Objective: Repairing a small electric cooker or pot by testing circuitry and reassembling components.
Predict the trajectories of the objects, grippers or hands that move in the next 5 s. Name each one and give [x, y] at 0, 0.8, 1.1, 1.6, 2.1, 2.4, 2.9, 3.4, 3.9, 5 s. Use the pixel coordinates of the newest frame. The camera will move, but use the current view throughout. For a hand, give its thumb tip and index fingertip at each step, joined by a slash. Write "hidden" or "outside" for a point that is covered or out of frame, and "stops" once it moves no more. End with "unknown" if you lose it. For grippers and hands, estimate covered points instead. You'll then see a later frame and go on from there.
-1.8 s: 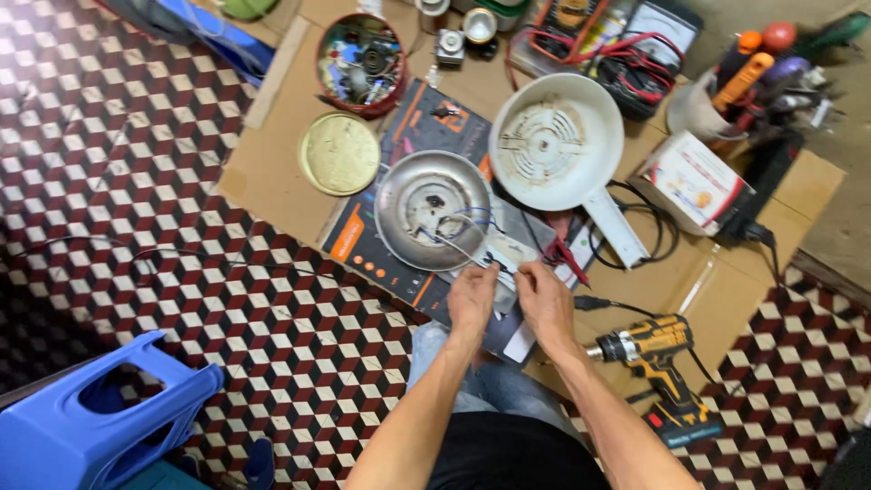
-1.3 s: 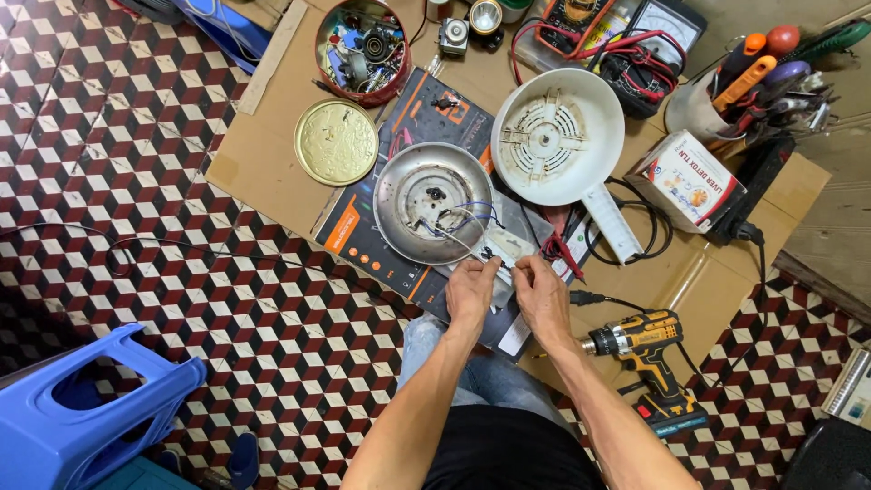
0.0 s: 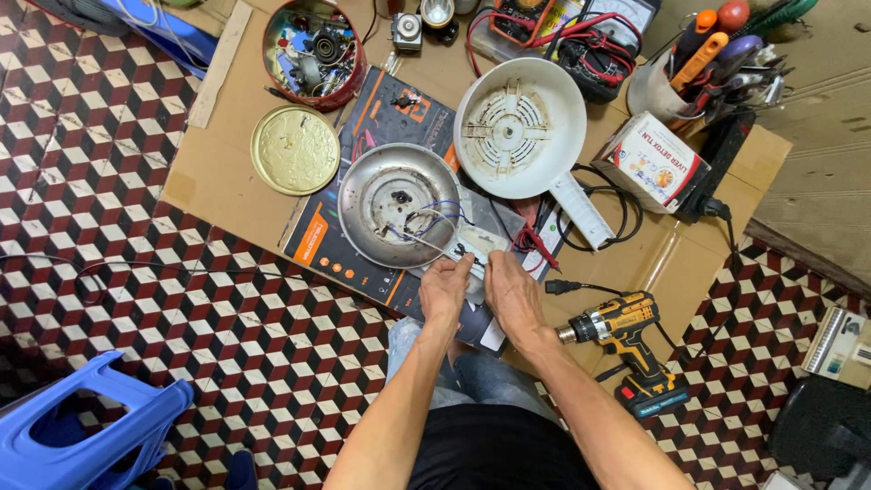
yellow and black cordless drill: [625, 332] [635, 321] [624, 325] [731, 391] [607, 354] [586, 345] [571, 346] [542, 334] [531, 334] [531, 340]
right hand: [486, 268]/[492, 266] [636, 327]/[650, 315] [615, 353]/[629, 324] [695, 396]/[686, 378] [590, 358]/[595, 333] [574, 350]/[579, 326] [567, 347]/[570, 327] [547, 331]/[550, 327] [543, 329]/[546, 318] [544, 329]/[547, 316]

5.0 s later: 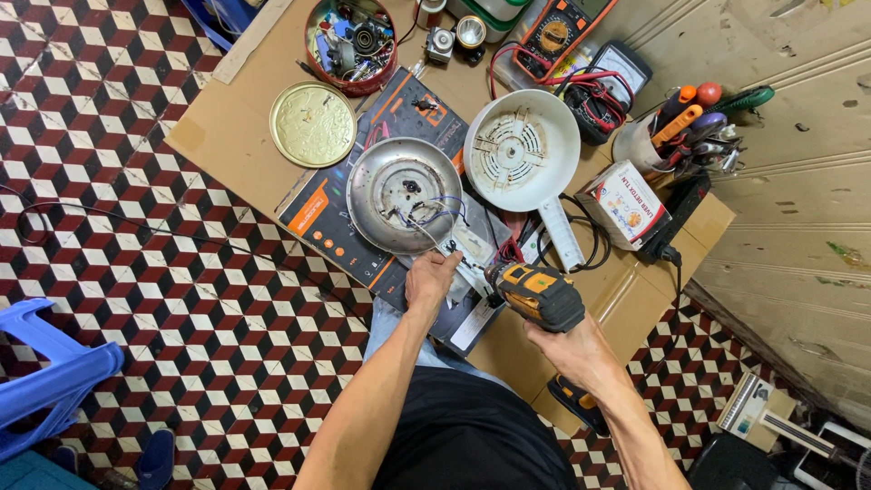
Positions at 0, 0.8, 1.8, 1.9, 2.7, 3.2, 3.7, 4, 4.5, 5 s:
yellow and black cordless drill: [540, 302] [629, 386] [580, 350] stops
black power cord connector: [534, 302] [534, 302] [531, 301] [531, 303] [631, 297] [621, 321] [568, 332] [576, 314] [543, 320] [540, 312]
left hand: [460, 256]/[447, 268] [463, 260]/[448, 271] [496, 314]/[481, 306] [499, 312]/[483, 307] [505, 301]/[489, 309] [504, 301]/[481, 298] [511, 303]/[488, 300] [495, 301]/[492, 303] [502, 290]/[499, 301] [499, 288]/[497, 302]
right hand: [526, 331]/[530, 320] [614, 406]/[605, 388] [541, 315]/[541, 293] [543, 315]/[543, 294] [635, 315]/[631, 297] [634, 342]/[616, 317] [567, 342]/[583, 330] [583, 321]/[559, 309] [538, 332]/[536, 334] [538, 323]/[547, 308]

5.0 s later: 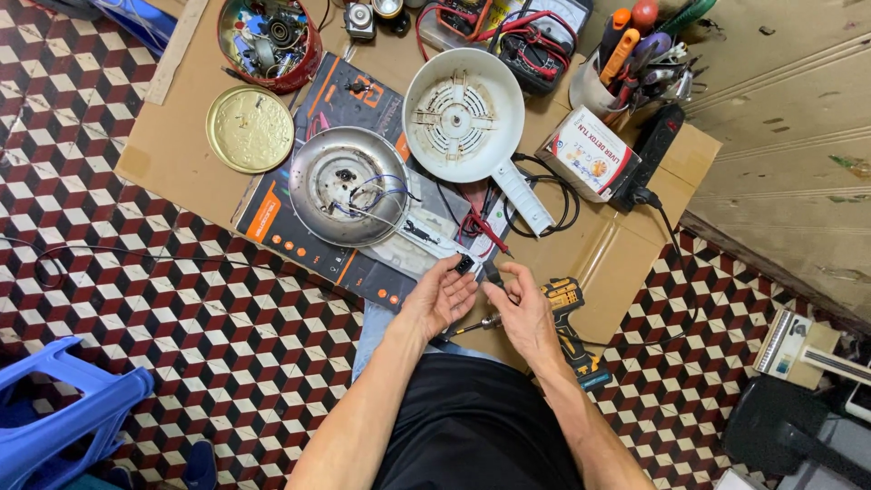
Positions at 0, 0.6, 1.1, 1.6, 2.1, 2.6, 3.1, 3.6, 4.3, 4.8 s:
black power cord connector: [493, 275] [494, 292] [472, 274] [469, 271] [468, 268] [472, 268] [476, 272] [480, 270] [507, 280] [528, 245]
left hand: [455, 258]/[458, 272] [454, 266]/[463, 268] [456, 265]/[465, 269] [459, 264]/[468, 271] [460, 263]/[468, 271] [464, 261]/[474, 273] [468, 262]/[478, 270] [461, 251]/[476, 270] [460, 256]/[479, 267] [435, 300]/[439, 311]
right hand: [488, 287]/[500, 270] [506, 298]/[485, 288] [483, 277]/[477, 295] [473, 274]/[469, 290] [472, 271]/[475, 294] [474, 271]/[472, 289] [474, 279]/[480, 282] [487, 287]/[485, 275] [507, 295]/[517, 281] [528, 268]/[541, 240]

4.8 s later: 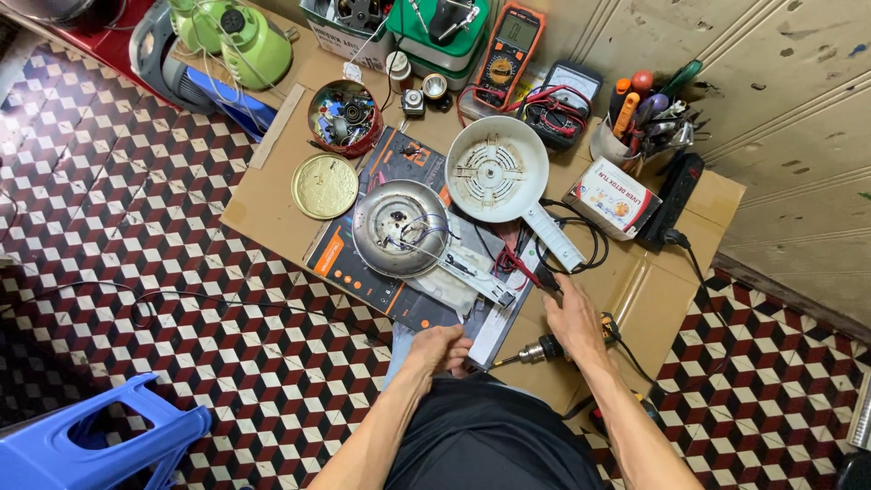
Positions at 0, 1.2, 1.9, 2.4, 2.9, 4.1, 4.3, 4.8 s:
left hand: [462, 329]/[466, 341] [337, 261]/[340, 276] [351, 222]/[330, 183] [349, 220]/[330, 192] [341, 225]/[323, 203] [437, 295]/[437, 288] [434, 280]/[435, 265] [430, 284]/[428, 263]
right hand: [546, 298]/[558, 274] [409, 367]/[421, 363] [413, 379]/[418, 376] [409, 381]/[415, 378] [410, 378]/[415, 377] [510, 295]/[498, 296] [492, 301]/[483, 303] [477, 297]/[464, 297]

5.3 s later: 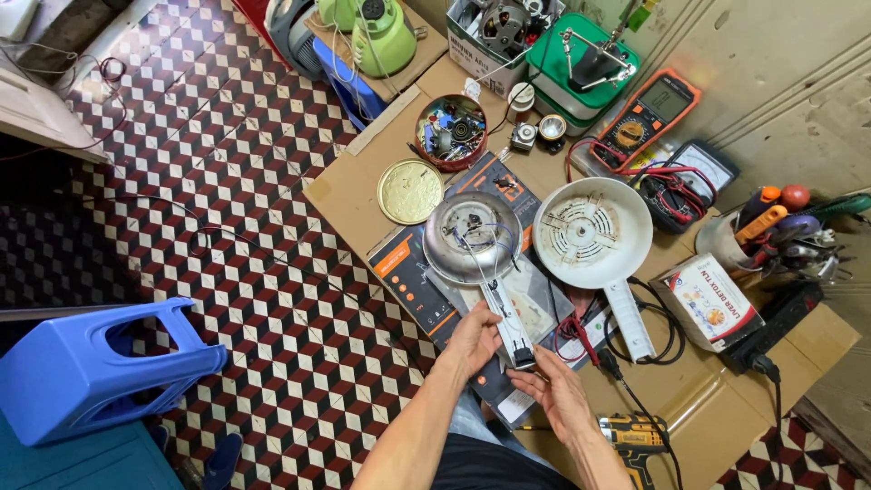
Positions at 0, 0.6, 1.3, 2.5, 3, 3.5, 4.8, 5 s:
left hand: [496, 317]/[501, 296] [495, 315]/[500, 295] [496, 317]/[501, 299] [498, 314]/[502, 302] [495, 298]/[500, 298] [494, 299]/[498, 294] [512, 314]/[515, 311] [479, 301]/[493, 312]
right hand: [541, 352]/[526, 347] [536, 348]/[521, 343] [536, 348]/[522, 344] [531, 346]/[515, 348] [533, 346]/[517, 349] [536, 349]/[524, 351] [567, 356]/[556, 358] [569, 354]/[557, 354]

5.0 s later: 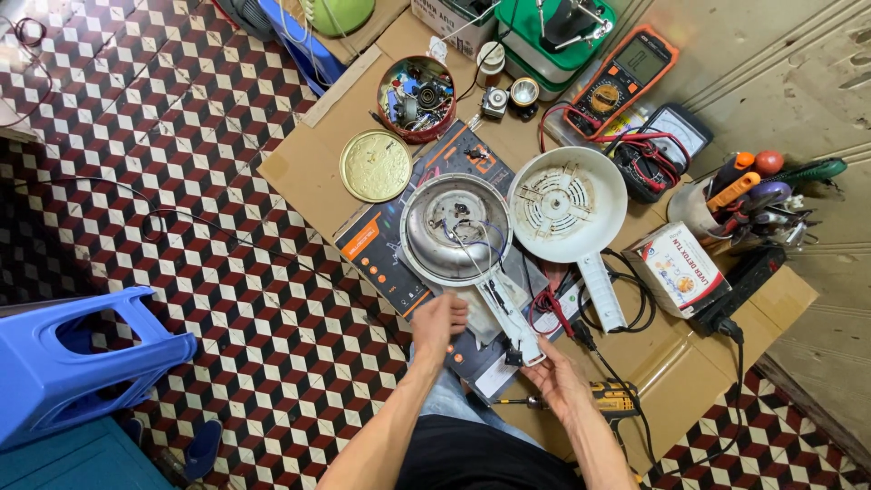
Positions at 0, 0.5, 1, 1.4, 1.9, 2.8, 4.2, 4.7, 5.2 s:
steel cooker pot with white handle and exposed wiring: [459, 235] [458, 239] [455, 241] [459, 251] [460, 263] [464, 264] [458, 247] [451, 232] [446, 250]
left hand: [449, 292]/[463, 302] [404, 182]/[409, 199] [432, 168]/[432, 189] [437, 188]/[433, 196] [425, 210]/[426, 209] [415, 220]/[417, 217] [397, 183]/[400, 174] [391, 167]/[389, 164] [405, 252]/[413, 243]
right hand: [542, 339]/[530, 338] [544, 342]/[531, 347] [542, 346]/[529, 351] [549, 355]/[540, 356] [559, 357]/[552, 358] [563, 352]/[554, 357] [535, 334]/[543, 337] [541, 341]/[546, 343] [675, 404]/[664, 398]

